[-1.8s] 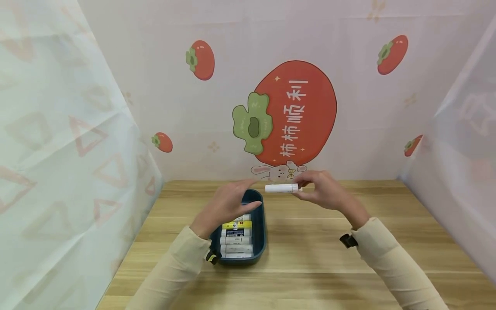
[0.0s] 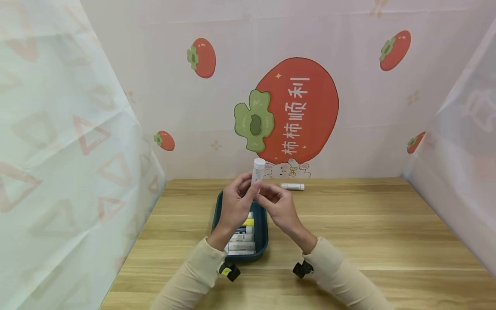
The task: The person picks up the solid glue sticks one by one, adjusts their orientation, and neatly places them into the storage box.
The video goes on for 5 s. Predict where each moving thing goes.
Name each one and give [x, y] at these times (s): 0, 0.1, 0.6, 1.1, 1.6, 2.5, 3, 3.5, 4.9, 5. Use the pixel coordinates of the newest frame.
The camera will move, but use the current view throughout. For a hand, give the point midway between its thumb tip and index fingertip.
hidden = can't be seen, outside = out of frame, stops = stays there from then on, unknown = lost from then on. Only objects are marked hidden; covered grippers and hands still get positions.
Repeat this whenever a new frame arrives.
white glue stick: [257, 174] [256, 173] [247, 170] [255, 187] [244, 202] [237, 207] stops
left hand: [255, 178] [254, 178] [248, 177] [225, 212] [223, 228] [222, 231] [222, 231] unknown
right hand: [252, 191] [251, 191] [253, 184] [264, 195] [252, 206] [243, 207] [248, 211] [249, 211] [279, 186] [284, 186]

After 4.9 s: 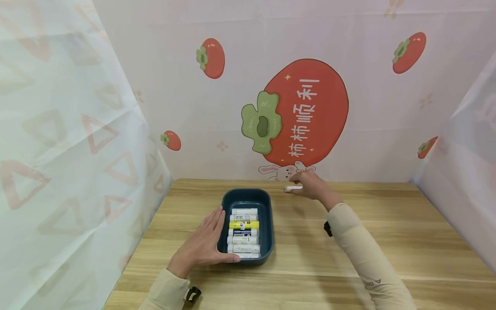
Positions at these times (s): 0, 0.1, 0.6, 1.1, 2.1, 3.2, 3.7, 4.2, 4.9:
white glue stick: [297, 189] [297, 189] [297, 189] [298, 189] [299, 188] [279, 197] [270, 205] [268, 196] [266, 179]
right hand: [285, 188] [290, 188] [302, 190] [305, 193] [304, 192] [286, 199] [279, 206] [280, 199] [263, 195]

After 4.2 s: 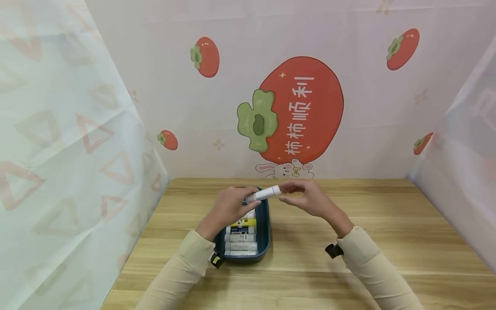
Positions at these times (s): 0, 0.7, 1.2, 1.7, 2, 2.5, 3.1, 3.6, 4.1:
white glue stick: [263, 194] [261, 177] [250, 178] [253, 174] [254, 181] [248, 192] [244, 199] stops
left hand: [257, 200] [259, 184] [252, 183] [238, 203] [226, 219] [223, 229] [223, 230] unknown
right hand: [275, 196] [259, 193] [254, 193] [262, 185] [262, 187] [255, 195] [248, 199] [248, 203] [251, 202]

